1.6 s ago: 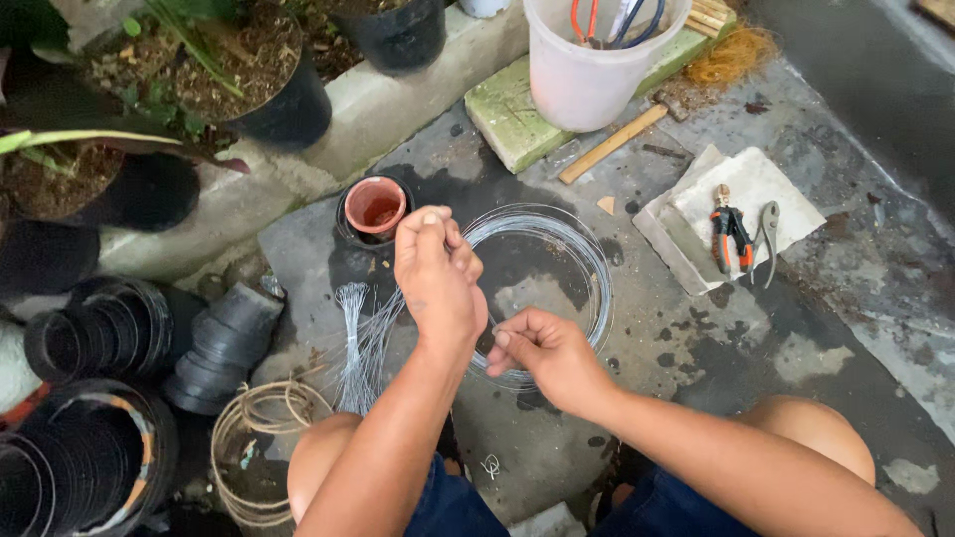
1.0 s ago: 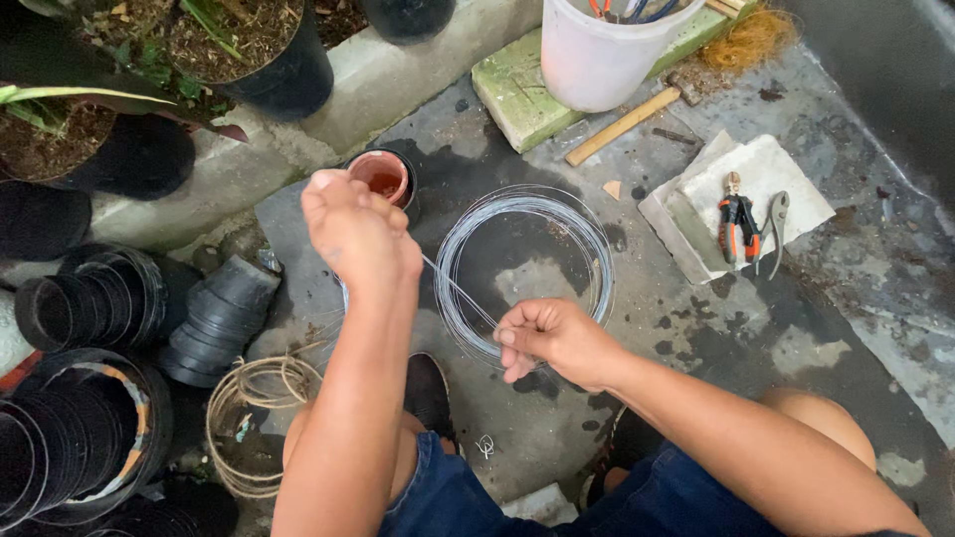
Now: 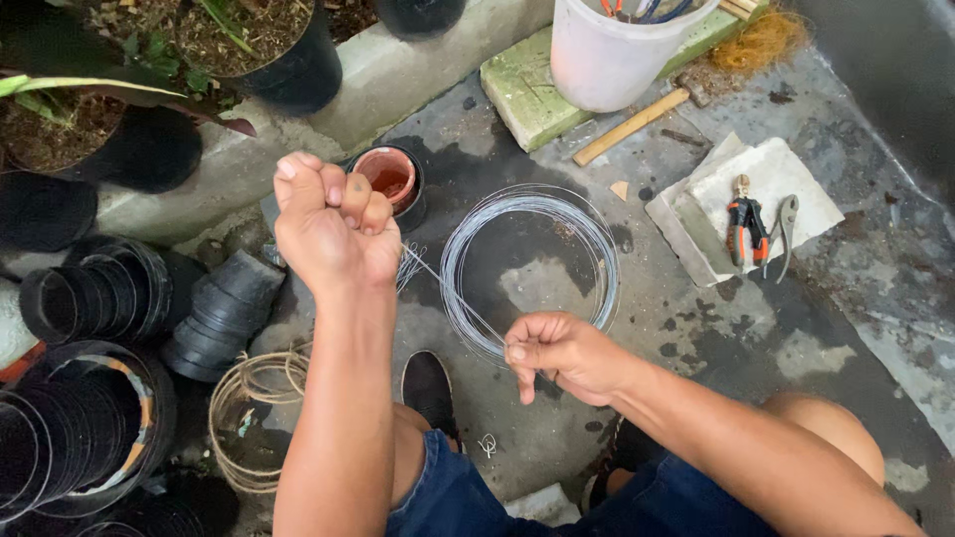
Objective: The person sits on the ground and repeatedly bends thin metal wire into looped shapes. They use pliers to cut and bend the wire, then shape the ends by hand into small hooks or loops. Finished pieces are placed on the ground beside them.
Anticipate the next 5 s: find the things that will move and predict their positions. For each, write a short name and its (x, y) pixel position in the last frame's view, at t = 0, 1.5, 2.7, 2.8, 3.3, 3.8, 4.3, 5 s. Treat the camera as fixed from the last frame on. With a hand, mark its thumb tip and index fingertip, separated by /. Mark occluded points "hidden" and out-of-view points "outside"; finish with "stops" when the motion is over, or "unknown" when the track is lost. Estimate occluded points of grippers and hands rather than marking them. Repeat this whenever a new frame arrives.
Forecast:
thin looped metal wire piece: (448, 289) (466, 293) (477, 322) (476, 323) (489, 325) (466, 291) (433, 268) (431, 273)
orange and black cutting pliers: (746, 221) (746, 221) (746, 221) (746, 221) (746, 221) (745, 220) (768, 159) (579, 290)
left hand: (282, 159)/(309, 169) (556, 317)/(561, 309) (565, 334)/(563, 329) (567, 332)/(560, 329) (565, 315)/(566, 310) (550, 268)/(544, 272) (527, 251)/(530, 244) (521, 251)/(527, 242)
right hand: (513, 348)/(513, 357) (595, 303)/(595, 313) (598, 321)/(591, 328) (601, 317)/(594, 327) (724, 189)/(726, 185) (714, 244)/(755, 234) (745, 158)/(739, 159) (571, 336)/(559, 301)

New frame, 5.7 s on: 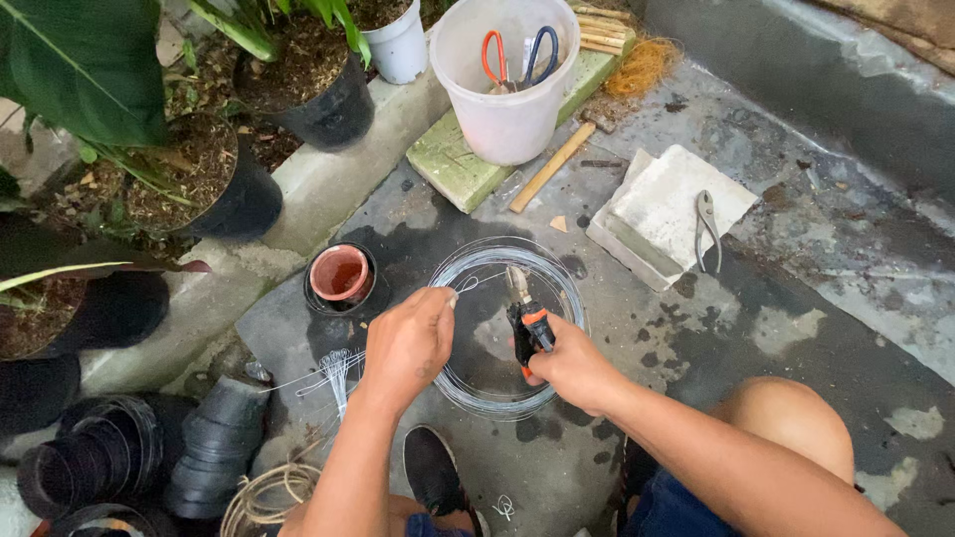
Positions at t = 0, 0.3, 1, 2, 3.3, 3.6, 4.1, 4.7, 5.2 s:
thin looped metal wire piece: (376, 346) (376, 346) (373, 349) (364, 352) (436, 319) (451, 321) (491, 354) (491, 347) (487, 340)
orange and black cutting pliers: (528, 319) (528, 318) (529, 321) (517, 316) (656, 210) (664, 220) stops
left hand: (447, 308)/(451, 296) (450, 308)/(453, 298) (449, 311)/(452, 301) (436, 309)/(438, 298) (438, 270)/(452, 279) (464, 272)/(478, 282) (525, 301)/(531, 300) (507, 298)/(510, 289) (504, 294)/(505, 291)
right hand: (529, 363)/(515, 338) (530, 361)/(517, 336) (530, 358)/(518, 333) (523, 355)/(508, 336) (636, 214)/(682, 204) (537, 198)/(532, 188) (547, 275)/(544, 279) (523, 271)/(518, 276) (519, 273)/(516, 275)

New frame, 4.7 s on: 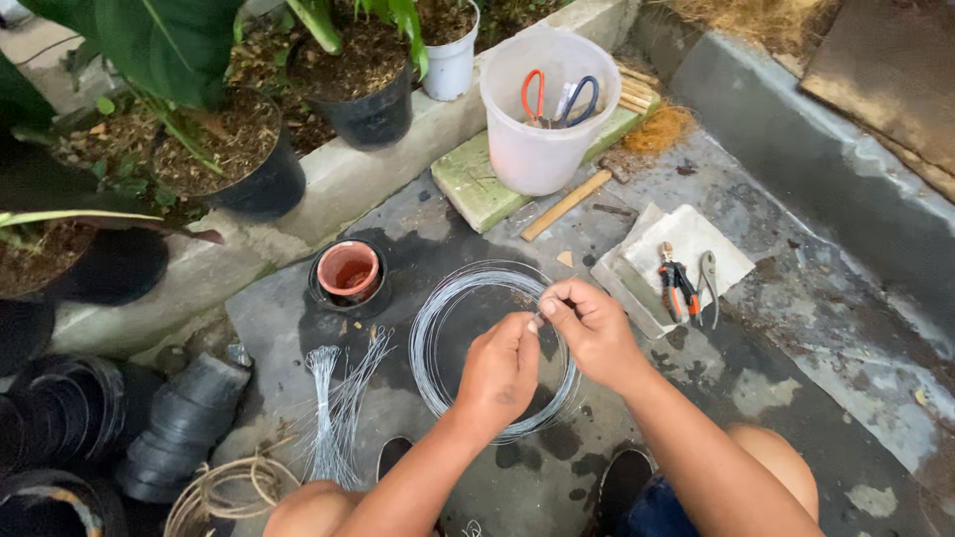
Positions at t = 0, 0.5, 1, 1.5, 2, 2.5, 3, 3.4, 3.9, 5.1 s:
thin looped metal wire piece: (507, 373) (506, 365) (503, 365) (502, 357) (496, 357) (486, 359) (484, 372) (484, 371) (485, 375) (489, 384)
left hand: (531, 327)/(535, 320) (532, 324)/(533, 321) (528, 323)/(536, 322) (518, 317)/(520, 309) (513, 317)/(515, 305) (513, 333)/(525, 309) (528, 341)/(535, 330) (526, 339)/(534, 334) (537, 349)/(545, 346) (543, 347)/(552, 349)
right hand: (548, 304)/(542, 308) (545, 305)/(541, 307) (544, 302)/(540, 304) (555, 305)/(536, 308) (554, 311)/(546, 324) (546, 317)/(550, 330) (563, 338)/(536, 312) (557, 350)/(550, 321) (566, 335)/(564, 330) (551, 328)/(545, 331)

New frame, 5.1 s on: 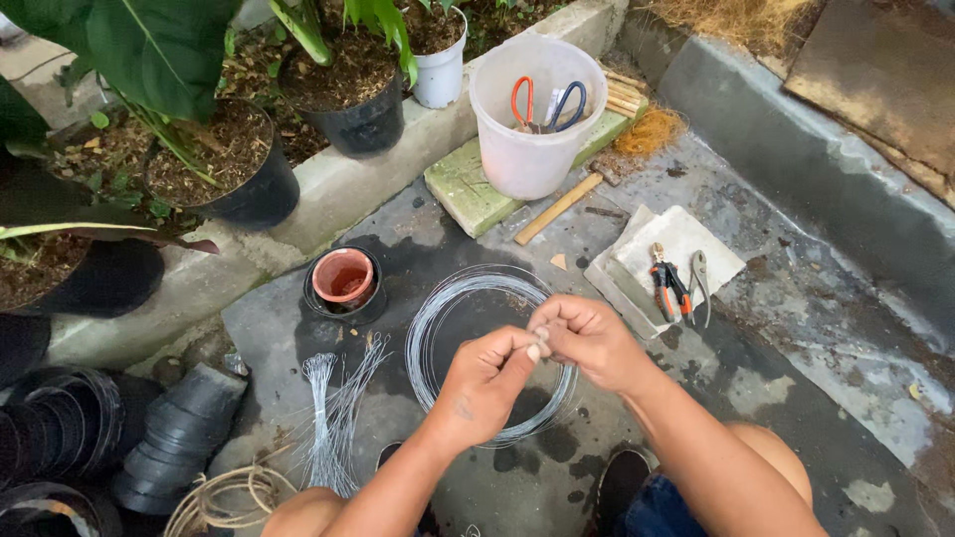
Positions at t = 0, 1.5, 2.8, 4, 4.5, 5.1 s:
thin looped metal wire piece: (480, 388) (436, 371) (420, 369) (414, 370) (423, 361) (418, 371)
left hand: (533, 349)/(542, 351) (531, 375)/(528, 372) (512, 352)/(509, 346) (502, 343)/(500, 337) (513, 365)/(504, 367) (508, 346)/(503, 348)
right hand: (542, 331)/(536, 334) (551, 334)/(553, 335) (544, 342)/(540, 346) (518, 343)/(516, 352) (541, 334)/(539, 338) (521, 337)/(520, 343)

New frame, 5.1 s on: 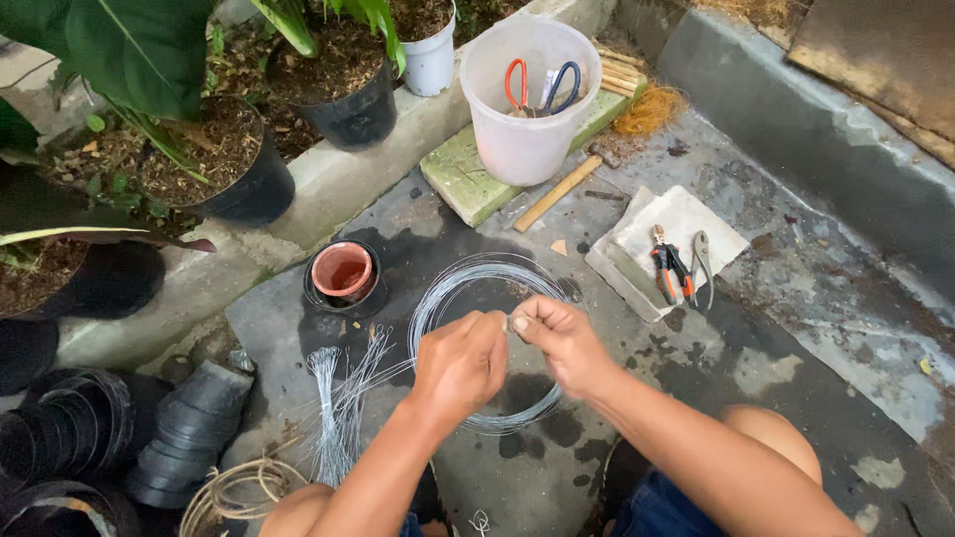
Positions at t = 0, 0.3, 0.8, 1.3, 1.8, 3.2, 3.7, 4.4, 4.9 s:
thin looped metal wire piece: (413, 359) (410, 356) (423, 355) (420, 363) (422, 369) (439, 379) (421, 380) (435, 384) (424, 376)
left hand: (502, 332)/(497, 334) (500, 333)/(498, 324) (516, 368)/(507, 368) (513, 349)/(506, 351) (505, 362)/(522, 327) (504, 348)/(505, 333) (517, 353)/(509, 346) (508, 333)/(504, 356) (507, 334)/(499, 319)
right hand: (518, 322)/(516, 329) (523, 332)/(524, 337) (530, 329)/(533, 331) (528, 331)/(529, 340) (524, 328)/(531, 341) (523, 332)/(527, 340) (526, 335)/(527, 345) (517, 344)/(522, 352) (522, 329)/(524, 339)

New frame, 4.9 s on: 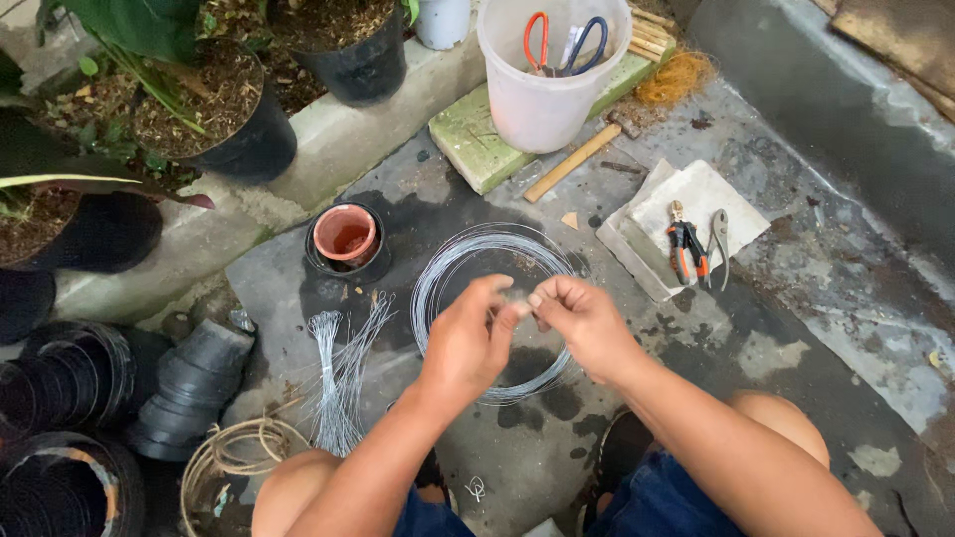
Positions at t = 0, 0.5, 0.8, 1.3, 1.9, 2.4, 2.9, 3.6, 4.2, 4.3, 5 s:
thin looped metal wire piece: (430, 346) (423, 339) (437, 355) (429, 355) (425, 356) (438, 359) (440, 356) (423, 341) (429, 339) (441, 352) (481, 318)
left hand: (518, 306)/(510, 290) (517, 321)/(526, 301) (521, 323)/(518, 326) (522, 329)/(515, 308) (531, 326)/(521, 316) (516, 317)/(513, 328) (516, 314)/(516, 330) (512, 330)/(526, 302) (524, 312)/(520, 305) (523, 314)/(518, 308) (476, 264)/(483, 267)
right hand: (533, 302)/(534, 312) (538, 301)/(537, 309) (530, 312)/(533, 317) (538, 306)/(542, 315) (536, 309)/(539, 319) (530, 315)/(534, 323) (527, 317)/(532, 324) (538, 296)/(538, 308) (539, 302)/(538, 307) (538, 305)/(540, 309) (497, 324)/(488, 324)

